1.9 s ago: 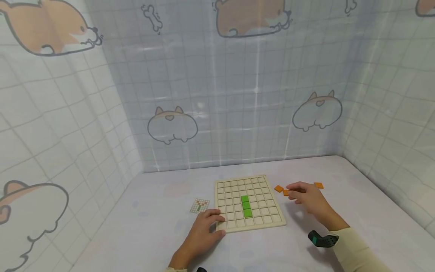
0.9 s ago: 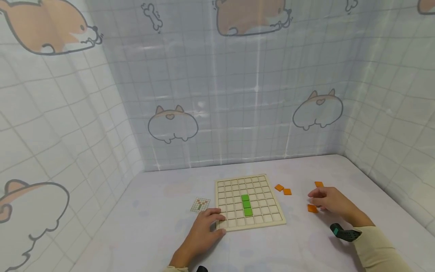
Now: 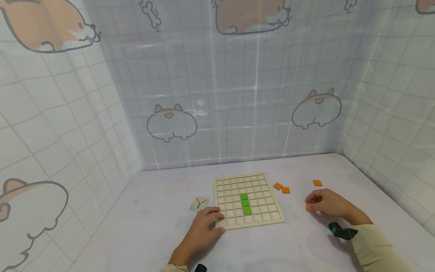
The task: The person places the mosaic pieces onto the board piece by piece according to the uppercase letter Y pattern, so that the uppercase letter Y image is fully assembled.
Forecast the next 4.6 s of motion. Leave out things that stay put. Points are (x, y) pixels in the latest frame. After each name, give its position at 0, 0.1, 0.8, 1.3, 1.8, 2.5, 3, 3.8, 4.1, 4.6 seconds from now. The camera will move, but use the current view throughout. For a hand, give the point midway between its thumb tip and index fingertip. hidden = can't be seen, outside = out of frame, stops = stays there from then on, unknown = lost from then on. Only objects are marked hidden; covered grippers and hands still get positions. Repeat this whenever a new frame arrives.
orange square mosaic tile: (309, 206) (309, 206) (304, 201) (301, 198) (297, 196) (282, 192) (268, 185) (259, 185) (255, 186) (252, 187)
right hand: (303, 207) (303, 208) (297, 201) (295, 198) (291, 198) (277, 193) (264, 186) (255, 186) (249, 186) (246, 187)

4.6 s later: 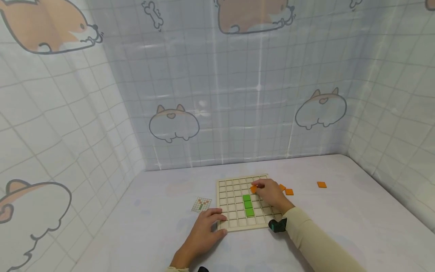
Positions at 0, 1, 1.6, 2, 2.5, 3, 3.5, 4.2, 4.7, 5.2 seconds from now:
right hand: (249, 188) (248, 191) (248, 191) (255, 186) (278, 183) (287, 185) (305, 181) (322, 184) (321, 186) (318, 188)

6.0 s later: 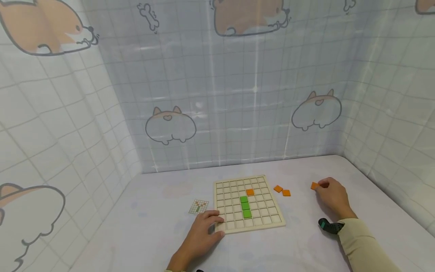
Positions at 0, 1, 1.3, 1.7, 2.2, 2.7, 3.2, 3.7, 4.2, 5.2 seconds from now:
orange square mosaic tile: (315, 186) (320, 182) (315, 179) (308, 179) (294, 182) (285, 185) (272, 186) (262, 184) (258, 183) (257, 183)
right hand: (316, 188) (318, 180) (315, 178) (305, 179) (289, 183) (280, 186) (266, 187) (257, 184) (253, 183) (252, 183)

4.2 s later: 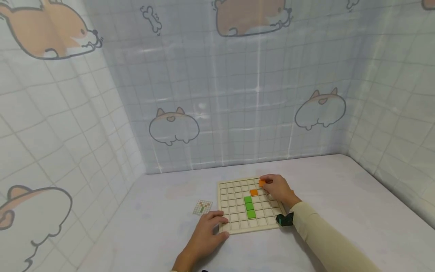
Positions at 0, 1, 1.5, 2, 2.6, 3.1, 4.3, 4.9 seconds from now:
right hand: (257, 183) (256, 183) (256, 184) (255, 185) (256, 185) (257, 184) (286, 180) (288, 188)

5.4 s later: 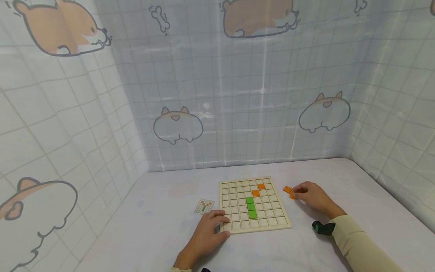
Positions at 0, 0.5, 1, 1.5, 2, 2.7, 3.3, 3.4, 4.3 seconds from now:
orange square mosaic tile: (293, 196) (292, 195) (293, 194) (293, 194) (294, 192) (296, 189) (293, 185) (291, 184) (258, 185)
right hand: (289, 195) (289, 197) (288, 196) (288, 197) (290, 194) (290, 189) (287, 184) (285, 184) (254, 185)

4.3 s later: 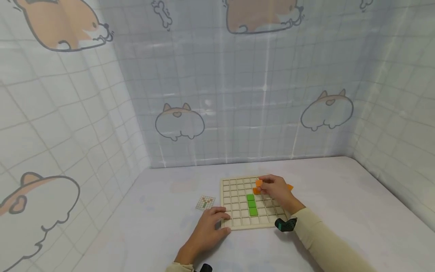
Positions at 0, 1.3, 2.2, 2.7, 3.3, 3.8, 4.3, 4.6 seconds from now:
orange square mosaic tile: (259, 183) (244, 188) (242, 191) stops
right hand: (255, 183) (238, 188) (237, 191) (237, 192) (237, 192) (237, 193) (237, 193) (239, 186)

